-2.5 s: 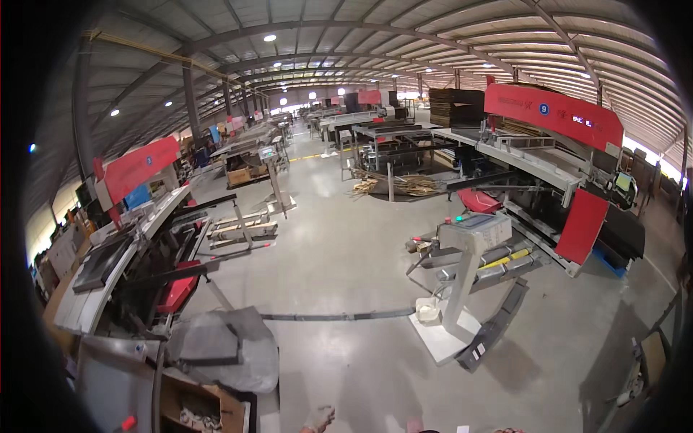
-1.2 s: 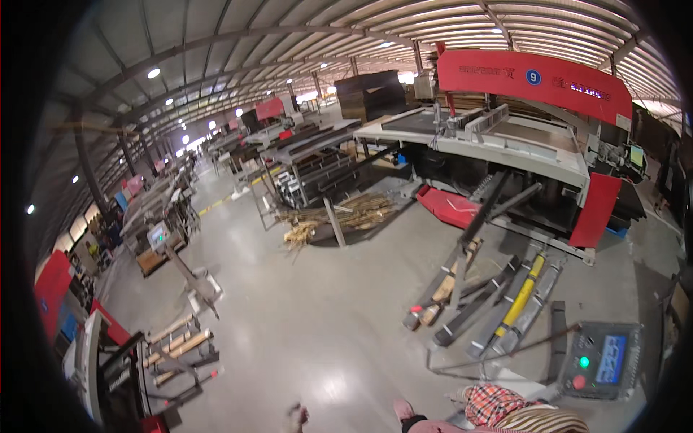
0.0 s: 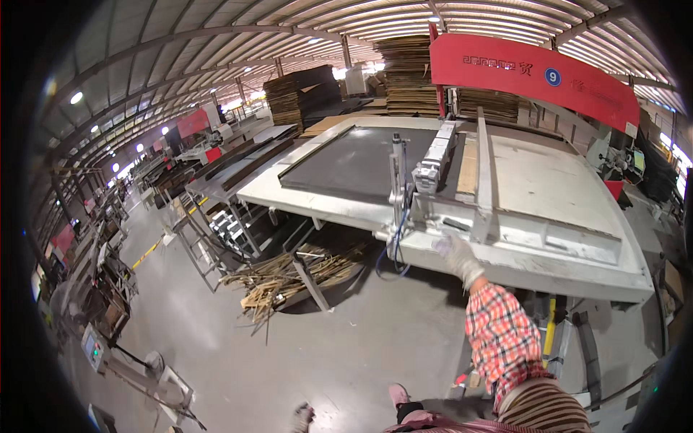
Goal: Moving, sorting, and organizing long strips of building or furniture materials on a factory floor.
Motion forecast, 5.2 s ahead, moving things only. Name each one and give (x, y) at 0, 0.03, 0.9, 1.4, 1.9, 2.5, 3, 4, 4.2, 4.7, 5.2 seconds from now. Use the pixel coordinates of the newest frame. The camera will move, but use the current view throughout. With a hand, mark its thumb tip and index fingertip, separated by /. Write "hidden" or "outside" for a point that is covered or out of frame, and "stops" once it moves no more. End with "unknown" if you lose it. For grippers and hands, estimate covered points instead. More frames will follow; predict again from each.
white-wrapped strip bundle with black tape: (436, 154) (436, 154) (462, 167) (459, 195) (463, 323) outside (446, 353) stops
gray strip bundle with white face and red label: (496, 381) (496, 381) (496, 381) (496, 381) (496, 381) (496, 381) (496, 381) (496, 381) (496, 381) (519, 372) (515, 370)
thin dark bar with red ends: (488, 357) (488, 357) (488, 357) (488, 357) (488, 357) (488, 357) (488, 357) (488, 357) (488, 357) (496, 360) (501, 349)
left hand: (309, 408)/(312, 405) (312, 410)/(315, 410) (282, 351)/(284, 355) (338, 354)/(351, 355) (409, 330)/(423, 331) outside (389, 395)/(390, 392) outside outside (464, 392)/(462, 382) (483, 368)/(483, 358)
right hand: (435, 246)/(444, 232) (436, 234)/(448, 222) (465, 201)/(486, 190) (429, 276)/(469, 253) (399, 403)/(414, 387) unknown

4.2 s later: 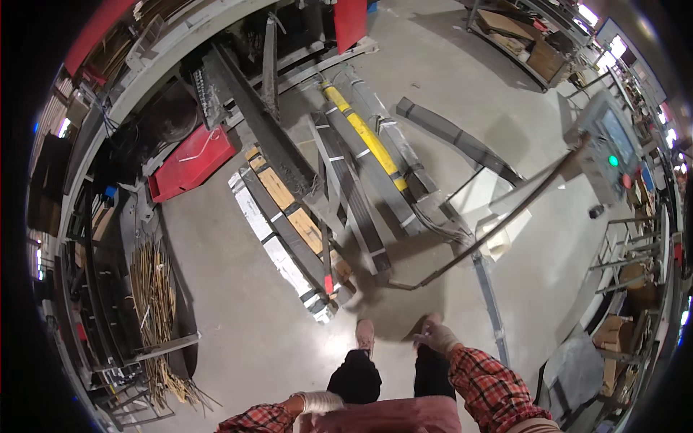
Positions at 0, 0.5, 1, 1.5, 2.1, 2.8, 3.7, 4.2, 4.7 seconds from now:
gray strip bundle with white face and red label: (349, 195) (356, 194) (355, 199) (358, 210) (358, 210) (352, 206) (370, 209) (352, 210) (348, 205)
thin dark bar with red ends: (325, 233) (333, 210) (330, 201) (324, 231) (325, 239) stops
left hand: (340, 408)/(342, 409) (335, 268)/(321, 260) (330, 232)/(319, 223) (328, 236)/(320, 235) (347, 257)/(346, 258) (346, 266)/(329, 252) (375, 235)/(366, 237) (368, 235)/(349, 233) (368, 240)/(351, 233)
right hand: (416, 337)/(429, 322) (375, 264)/(389, 243) (385, 241)/(387, 233) (341, 301)/(340, 292) (360, 310)/(363, 305) (371, 259)/(380, 237) (405, 252)/(402, 236) (377, 256)/(379, 237) (400, 214)/(400, 201)

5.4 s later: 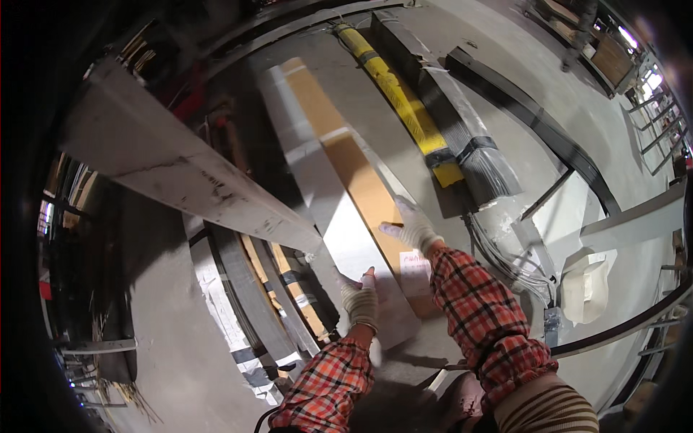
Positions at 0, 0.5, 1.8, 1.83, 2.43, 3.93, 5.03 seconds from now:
white-wrapped strip bundle with black tape: (217, 290) (217, 290) (211, 266) (210, 271) (183, 291) (183, 291) (185, 283)
gray strip bundle with white face and red label: (327, 206) (325, 202) (347, 237) stops
gray strip bundle with tan face: (245, 284) (245, 284) (245, 284) (245, 284) (231, 258) (501, 325) (377, 191)
left hand: (372, 271)/(344, 267) (377, 273)/(344, 269) (258, 324)/(225, 316) (260, 322)/(225, 315) (288, 318)/(252, 306) (401, 188)/(431, 186) (219, 312)/(187, 302)
right hand: (384, 230)/(402, 195) (405, 207)/(419, 189) (386, 294)/(388, 279) (359, 325)/(363, 311) (314, 375)/(314, 351) unknown

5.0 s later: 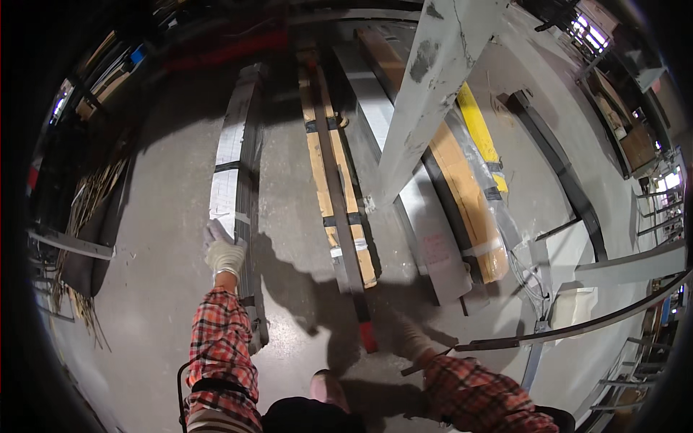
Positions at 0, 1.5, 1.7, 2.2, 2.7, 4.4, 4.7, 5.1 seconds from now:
white-wrapped strip bundle with black tape: (231, 195) (317, 209) (317, 209) (317, 209) (317, 209) hidden hidden hidden
left hand: (240, 243)/(208, 221) (299, 339)/(299, 319) outside/(306, 409) (299, 398)/(306, 378) outside (661, 343)/(653, 341) unknown
right hand: (370, 327)/(375, 312) (440, 391)/(436, 361) (442, 430)/(426, 394) (434, 429)/(426, 401) outside unknown

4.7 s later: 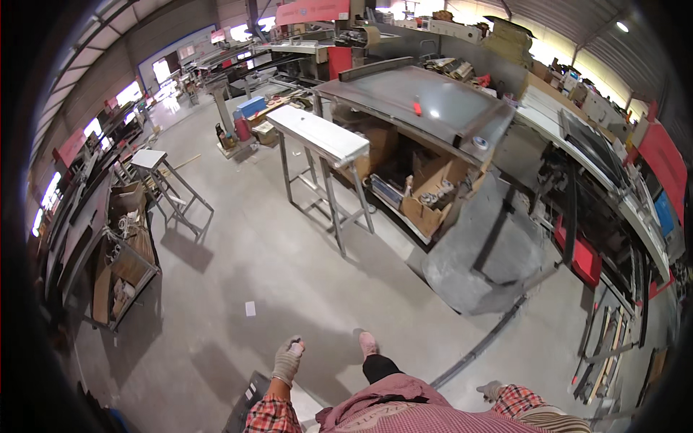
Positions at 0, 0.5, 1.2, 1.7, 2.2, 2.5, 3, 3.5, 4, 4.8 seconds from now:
left hand: (303, 345)/(304, 342) (258, 391)/(263, 393) (224, 198)/(225, 203) (217, 244)/(220, 249) (228, 167)/(228, 170) (262, 114)/(264, 116) (264, 125)/(262, 128) (342, 72)/(345, 74) (336, 92)/(332, 95) (414, 74)/(413, 77)
right hand: (476, 388)/(481, 395) (368, 229)/(370, 228) (312, 164)/(314, 162) (287, 121)/(291, 117) (289, 133)/(298, 136) (289, 126)/(294, 134) (319, 99)/(324, 105) (333, 104)/(336, 111) (375, 62)/(380, 67) (424, 52)/(430, 53)

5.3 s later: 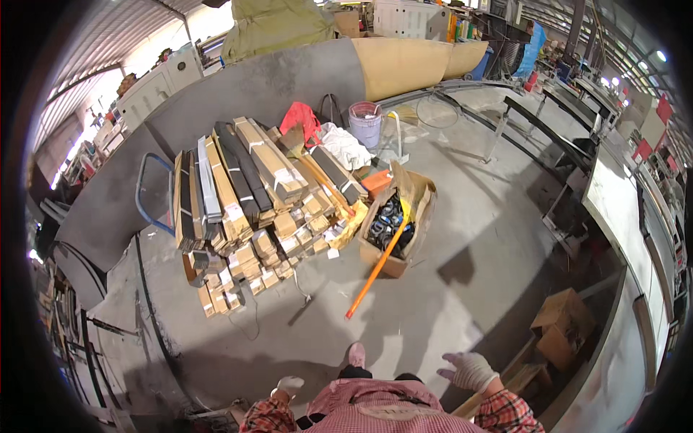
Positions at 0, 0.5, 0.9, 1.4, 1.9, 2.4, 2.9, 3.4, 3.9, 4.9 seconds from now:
broom with orange handle: (392, 244) (392, 244) (397, 243) (392, 200) (380, 123) (381, 106) (354, 113) stops
broom with worn wooden handle: (316, 173) (316, 173) (316, 173) (316, 173) (316, 173) (316, 173) (316, 173) (304, 175) (285, 140) (232, 177)
dark strip bundle with tan face and white tape: (337, 173) (337, 173) (337, 173) (337, 173) (337, 173) (337, 173) (338, 180) (324, 168) (335, 152) (298, 164)
left hand: (303, 387)/(302, 385) (358, 294)/(347, 291) (377, 324)/(365, 323) (356, 303)/(354, 307) (381, 171)/(378, 172) (321, 194)/(322, 197) (337, 242)/(338, 249) (339, 202)/(337, 205) (305, 176)/(305, 176) (296, 209)/(278, 201)
right hand: (440, 373)/(447, 359) (437, 327)/(428, 322) (434, 293)/(436, 296) (405, 284)/(404, 282) (361, 218)/(364, 220) (356, 135)/(356, 139) (361, 207)/(374, 198) (346, 185)/(353, 185) (366, 170)/(368, 178) (332, 218)/(329, 203)

